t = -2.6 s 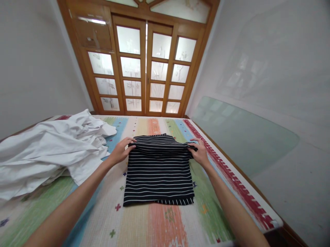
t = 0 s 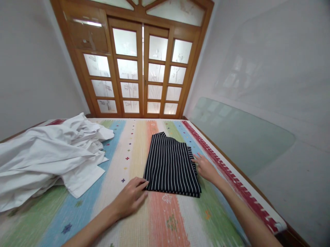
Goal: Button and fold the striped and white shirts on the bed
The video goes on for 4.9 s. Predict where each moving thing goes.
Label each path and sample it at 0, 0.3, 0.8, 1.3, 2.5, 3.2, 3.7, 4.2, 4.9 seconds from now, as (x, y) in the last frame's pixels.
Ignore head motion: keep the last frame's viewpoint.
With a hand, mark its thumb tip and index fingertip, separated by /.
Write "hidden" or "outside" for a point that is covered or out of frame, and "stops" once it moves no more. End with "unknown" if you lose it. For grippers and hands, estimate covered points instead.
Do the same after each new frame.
black shirt with white stripes: (171, 165) (169, 162) (176, 153) (181, 143) (182, 143) (181, 153) stops
white button-up shirt: (51, 152) (51, 152) (51, 152) (51, 152) (53, 153) (60, 110) (131, 144) (119, 149) (111, 171)
left hand: (145, 190)/(150, 183) (141, 185)/(146, 181) (141, 186)/(145, 185) (145, 190)/(149, 177) (68, 129)/(61, 126) (49, 47)/(45, 53) unknown
right hand: (197, 166)/(187, 160) (168, 165)/(175, 157) (177, 156)/(181, 148) (184, 147)/(186, 142) (171, 153)/(173, 145) (155, 141)/(154, 136) (161, 123)/(158, 130) (185, 114)/(182, 120) (175, 113)/(174, 115)

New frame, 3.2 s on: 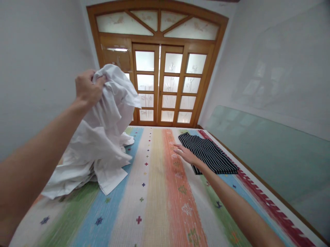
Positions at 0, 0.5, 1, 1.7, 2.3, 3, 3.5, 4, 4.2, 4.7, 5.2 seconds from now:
white button-up shirt: (106, 120) (157, 150) (147, 154) (145, 171) (150, 188) (156, 195) (156, 201) (156, 201) (159, 202) (166, 197) (157, 174)
right hand: (174, 149)/(172, 144) (182, 132)/(178, 139) (205, 124)/(202, 130) (193, 123)/(192, 125) (162, 170)/(163, 167) (201, 146)/(203, 148) (172, 168)/(169, 164) (171, 159)/(168, 161) (172, 154)/(168, 156) (182, 140)/(180, 140) (196, 135)/(193, 133)

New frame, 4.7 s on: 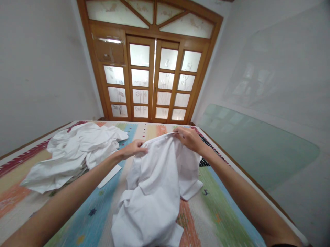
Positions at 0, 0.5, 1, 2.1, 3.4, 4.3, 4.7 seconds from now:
white button-up shirt: (157, 185) (149, 164) (151, 134) (154, 178) (153, 174) (155, 173) (156, 173)
left hand: (149, 152)/(147, 152) (129, 127)/(127, 125) (116, 101)/(117, 98) (133, 137)/(135, 139) (143, 143)/(144, 142) (148, 142)/(142, 142) (148, 142)/(145, 140)
right hand: (174, 135)/(172, 135) (188, 129)/(185, 128) (201, 107)/(202, 111) (180, 135)/(179, 136) (169, 143)/(168, 142) (172, 139)/(173, 137) (175, 141)/(175, 140)

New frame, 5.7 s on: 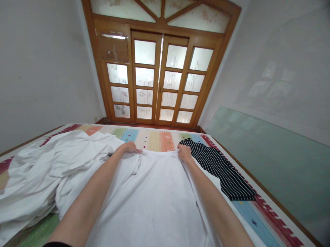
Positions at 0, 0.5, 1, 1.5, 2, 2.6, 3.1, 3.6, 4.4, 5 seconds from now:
white button-up shirt: (156, 198) (155, 198) (153, 205) (160, 222) (169, 235) (170, 225) (170, 222) (168, 219) (170, 224) (171, 223)
left hand: (140, 154)/(134, 152) (136, 146)/(134, 144) (115, 158)/(113, 154) (83, 187)/(81, 184) (139, 213)/(139, 214) (106, 192)/(112, 170) (112, 182)/(109, 184) unknown
right hand: (180, 151)/(177, 149) (155, 153)/(154, 151) (144, 161)/(146, 153) (134, 173)/(131, 169) (127, 181)/(132, 179) (130, 178)/(132, 173) (165, 163)/(161, 163) (172, 180)/(174, 185) (170, 189)/(172, 189) (173, 187)/(173, 190)

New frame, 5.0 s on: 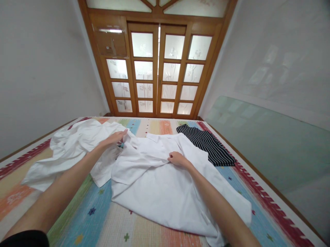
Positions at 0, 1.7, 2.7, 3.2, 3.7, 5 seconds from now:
white button-up shirt: (167, 180) (167, 183) (166, 182) (164, 177) (165, 170) (165, 164)
left hand: (130, 131)/(127, 137) (110, 119)/(109, 121) (145, 147)/(141, 148) (147, 141)/(145, 138) (149, 142)/(148, 132) (124, 166)/(124, 165)
right hand: (169, 159)/(169, 161) (155, 176)/(152, 175) (157, 147)/(158, 143) (157, 142)/(160, 137) (157, 137)/(160, 133) (148, 147)/(149, 141)

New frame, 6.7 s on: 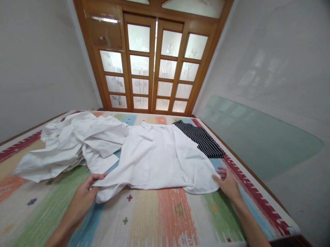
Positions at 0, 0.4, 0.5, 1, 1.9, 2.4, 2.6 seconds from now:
white button-up shirt: (159, 157) (158, 157) (158, 157) (158, 157) (160, 172) (160, 174) (154, 174)
left hand: (104, 184)/(104, 180) (110, 191)/(108, 189) (113, 196)/(108, 192) (102, 182)/(99, 181) (116, 193)/(130, 187) (140, 198)/(141, 201) (139, 213)/(141, 215)
right hand: (214, 174)/(217, 170) (212, 180)/(209, 177) (205, 184)/(204, 179) (221, 170)/(224, 173) (222, 175)/(230, 173) (211, 160)/(212, 159) (183, 180)/(181, 178)

